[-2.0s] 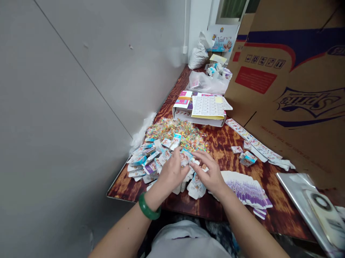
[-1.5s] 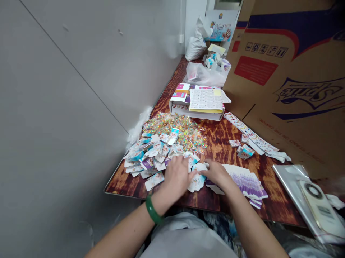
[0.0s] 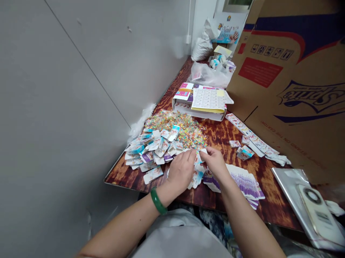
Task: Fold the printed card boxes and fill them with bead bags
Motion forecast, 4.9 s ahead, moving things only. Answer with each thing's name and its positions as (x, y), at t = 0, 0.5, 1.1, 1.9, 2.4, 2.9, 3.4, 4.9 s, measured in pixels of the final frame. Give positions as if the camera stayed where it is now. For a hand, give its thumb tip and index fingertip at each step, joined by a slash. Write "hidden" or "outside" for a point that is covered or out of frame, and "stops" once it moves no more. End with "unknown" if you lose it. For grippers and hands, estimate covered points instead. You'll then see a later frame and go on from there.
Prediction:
blue and white card box: (198, 161) (195, 157) (195, 160) (191, 153) (188, 154) (190, 153) (162, 141) hidden
small stack of flat purple card boxes: hidden hidden hidden hidden hidden hidden (211, 174) (212, 160)
left hand: (194, 163)/(197, 152) (194, 157)/(193, 155) (195, 158)/(193, 148) (193, 163)/(192, 152) (192, 163)/(191, 150) (191, 163)/(191, 150) (167, 147)/(162, 140) (211, 164)/(207, 156)
right hand: (199, 152)/(202, 157) (200, 151)/(200, 146) (196, 153)/(198, 154) (196, 150)/(196, 151) (195, 159)/(191, 151) (197, 154)/(196, 155) (211, 162)/(210, 154) (217, 159)/(219, 155)

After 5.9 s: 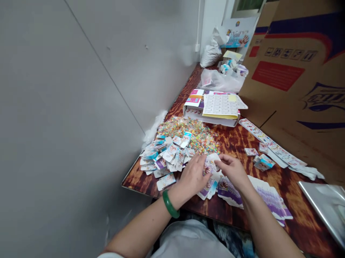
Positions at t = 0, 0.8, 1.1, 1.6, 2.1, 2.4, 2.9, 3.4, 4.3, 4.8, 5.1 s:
purple and white card box: (211, 165) (208, 162) (209, 166) (205, 161) (204, 162) (193, 160) (167, 146) stops
left hand: (211, 174)/(209, 156) (209, 162)/(204, 148) (209, 164)/(207, 156) (208, 167)/(207, 155) (206, 167)/(205, 155) (195, 165)/(194, 152) (171, 147)/(164, 140) (211, 185)/(204, 166) (209, 176)/(209, 159) (210, 164)/(210, 155) (211, 163)/(210, 155)
right hand: (213, 160)/(214, 162) (212, 158)/(218, 152) (212, 159)/(211, 154) (209, 159)/(208, 155) (208, 158)/(205, 155) (197, 171)/(192, 154) (214, 171)/(212, 168) (216, 169)/(214, 171) (211, 164)/(210, 164) (214, 158)/(217, 152) (215, 160)/(215, 154)

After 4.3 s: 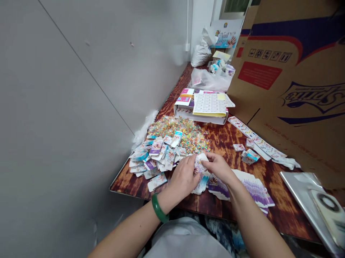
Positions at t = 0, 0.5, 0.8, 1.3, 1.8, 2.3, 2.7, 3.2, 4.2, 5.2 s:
purple and white card box: (201, 164) (200, 159) (199, 163) (194, 160) (194, 160) (147, 141) (133, 149) stops
purple and white card box: hidden hidden hidden hidden hidden (194, 180) (194, 180) (202, 165) (196, 165) (195, 159)
left hand: (199, 173)/(198, 156) (199, 161)/(199, 152) (199, 161)/(198, 153) (200, 168)/(197, 153) (198, 168)/(196, 154) (154, 144)/(149, 137) (187, 164)/(181, 149) (201, 175)/(198, 159) (196, 160)/(197, 154) (197, 166)/(195, 149)
right hand: (200, 162)/(199, 161) (202, 156)/(206, 150) (203, 157)/(203, 152) (199, 157)/(198, 150) (199, 155)/(197, 154) (203, 163)/(202, 159) (199, 166)/(198, 164) (201, 162)/(201, 161) (200, 158)/(201, 154) (200, 153)/(199, 155)

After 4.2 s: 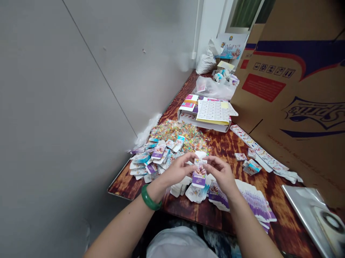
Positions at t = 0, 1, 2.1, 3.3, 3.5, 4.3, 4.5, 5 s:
purple and white card box: (199, 172) (199, 167) (159, 151) stops
small stack of flat purple card boxes: hidden (215, 192) (217, 183) (197, 186) (196, 190) stops
purple and white card box: hidden hidden hidden (195, 172) (196, 171) (201, 168) (202, 168) (202, 177)
left hand: (200, 167)/(201, 161) (199, 174)/(199, 156) (208, 201)/(209, 186) (198, 183)/(191, 168) (198, 182)/(193, 166) (201, 169)/(202, 165) (202, 168)/(198, 153) (203, 172)/(201, 163)
right hand: (204, 165)/(204, 161) (204, 161)/(203, 163) (218, 184)/(214, 169) (198, 167)/(197, 161) (200, 164)/(198, 161) (203, 163)/(205, 156) (206, 162)/(208, 156) (206, 167)/(204, 165)

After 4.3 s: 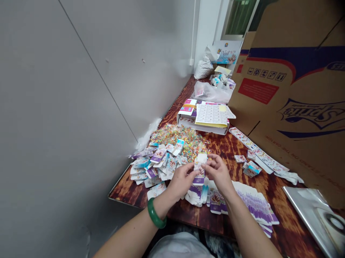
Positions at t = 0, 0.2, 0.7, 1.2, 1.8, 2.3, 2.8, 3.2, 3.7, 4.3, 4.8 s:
purple and white card box: (200, 171) (201, 171) (201, 179) (199, 168) (195, 170) (150, 150) (140, 156) stops
purple and white card box: hidden hidden hidden hidden hidden (193, 183) (195, 179) (195, 177) (195, 175) (199, 175) (198, 171)
left hand: (200, 171)/(201, 167) (201, 171)/(197, 156) (201, 175)/(200, 165) (201, 178)/(198, 163) (198, 177)/(196, 168) (157, 153)/(150, 148) (195, 184)/(191, 171) (197, 189)/(189, 170) (195, 186)/(190, 166) (196, 180)/(196, 166) (198, 170)/(194, 156)
right hand: (201, 165)/(204, 159) (205, 164)/(207, 159) (204, 170)/(203, 167) (202, 168)/(203, 159) (201, 167)/(198, 166) (198, 173)/(198, 163) (195, 186)/(197, 167) (197, 184)/(195, 167) (198, 170)/(198, 171) (198, 168)/(200, 171) (202, 166)/(203, 161)

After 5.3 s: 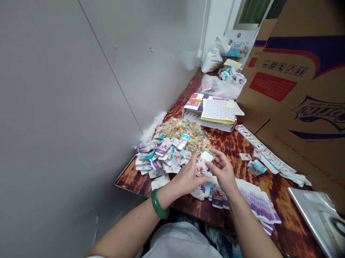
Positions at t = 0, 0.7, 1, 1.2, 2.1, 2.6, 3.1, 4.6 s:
purple and white card box: (204, 164) (201, 167) (183, 152) (164, 142) (164, 148) stops
purple and white card box: hidden hidden (197, 178) (197, 178) (200, 173) (199, 174) (199, 174) (203, 170)
left hand: (208, 176)/(202, 154) (202, 174)/(203, 161) (185, 158)/(182, 144) (166, 146)/(161, 139) (198, 183)/(195, 165) (203, 189)/(195, 169) (199, 188)/(194, 166) (202, 166)/(202, 159)
right hand: (207, 162)/(207, 158) (205, 160)/(205, 162) (204, 162)/(201, 156) (202, 163)/(202, 159) (202, 164)/(201, 164) (201, 167)/(200, 167) (203, 166)/(201, 166) (206, 163)/(205, 158)

